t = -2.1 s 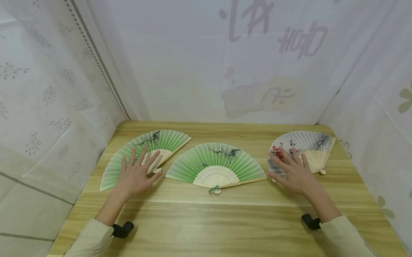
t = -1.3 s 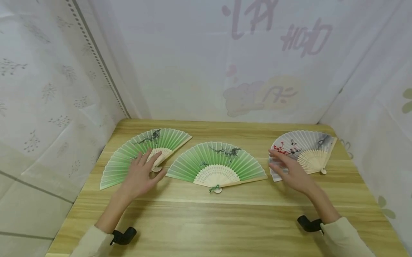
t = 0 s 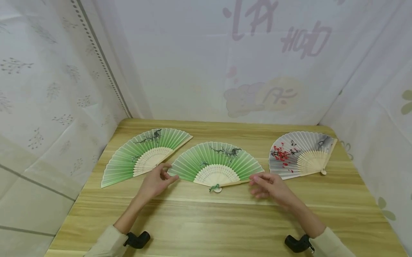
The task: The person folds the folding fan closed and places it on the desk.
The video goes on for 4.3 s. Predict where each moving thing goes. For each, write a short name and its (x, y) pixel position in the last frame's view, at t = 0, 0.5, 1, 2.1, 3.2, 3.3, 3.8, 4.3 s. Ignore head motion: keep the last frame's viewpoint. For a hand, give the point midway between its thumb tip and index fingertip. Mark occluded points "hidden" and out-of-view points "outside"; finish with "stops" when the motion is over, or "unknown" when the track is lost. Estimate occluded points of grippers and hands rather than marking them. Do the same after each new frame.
right hand: (248, 180) (243, 185) (238, 190) (231, 188) (231, 184) (231, 184) (233, 184) (236, 179)

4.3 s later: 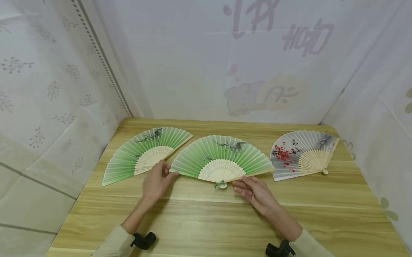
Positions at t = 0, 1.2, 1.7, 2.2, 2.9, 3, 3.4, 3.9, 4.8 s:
green folding fan: (221, 158) (226, 146) (226, 143) (227, 139) stops
left hand: (168, 172) (172, 159) (172, 156) (172, 152) (173, 148) (173, 147) (173, 145) stops
right hand: (237, 178) (241, 168) (242, 165) (242, 161) (242, 157) stops

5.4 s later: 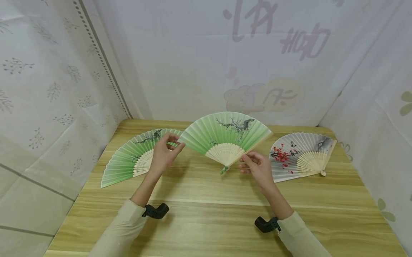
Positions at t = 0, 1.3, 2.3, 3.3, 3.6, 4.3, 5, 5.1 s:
green folding fan: (226, 141) (226, 143) (225, 145) (224, 147) stops
left hand: (176, 142) (180, 140) (185, 136) (188, 135) (189, 134) (194, 132) (197, 132) (198, 132)
right hand: (238, 157) (236, 157) (234, 157) (231, 158) (230, 158) stops

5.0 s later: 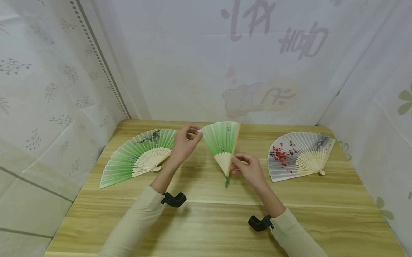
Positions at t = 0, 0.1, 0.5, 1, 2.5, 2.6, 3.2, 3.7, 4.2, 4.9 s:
left hand: (196, 132) (196, 132) (199, 132) (201, 130) (206, 130) (206, 130) (204, 130) (203, 130) (203, 130) (206, 135)

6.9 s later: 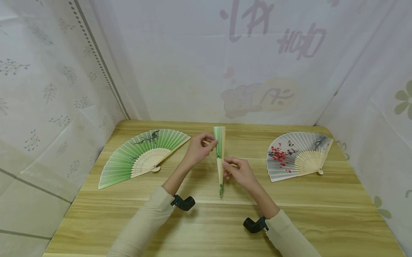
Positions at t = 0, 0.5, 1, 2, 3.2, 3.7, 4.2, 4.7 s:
green folding fan: (220, 155) (220, 155) (217, 156) (222, 158) (227, 161) (226, 164) stops
left hand: (211, 141) (210, 143) (210, 143) (214, 156) (219, 160) (219, 164) stops

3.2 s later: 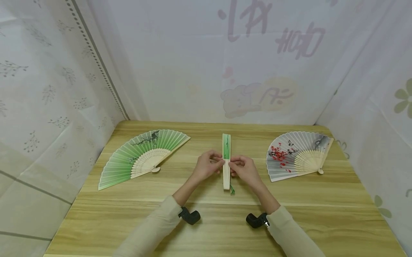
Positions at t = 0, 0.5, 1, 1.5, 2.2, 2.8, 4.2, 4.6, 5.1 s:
left hand: (218, 161) (219, 164) (218, 165) (217, 166) (203, 164) (178, 163) (118, 177) (103, 185) (95, 186)
right hand: (224, 164) (224, 166) (223, 167) (223, 168) (224, 161) (212, 152) (177, 155) (170, 157) (161, 157)

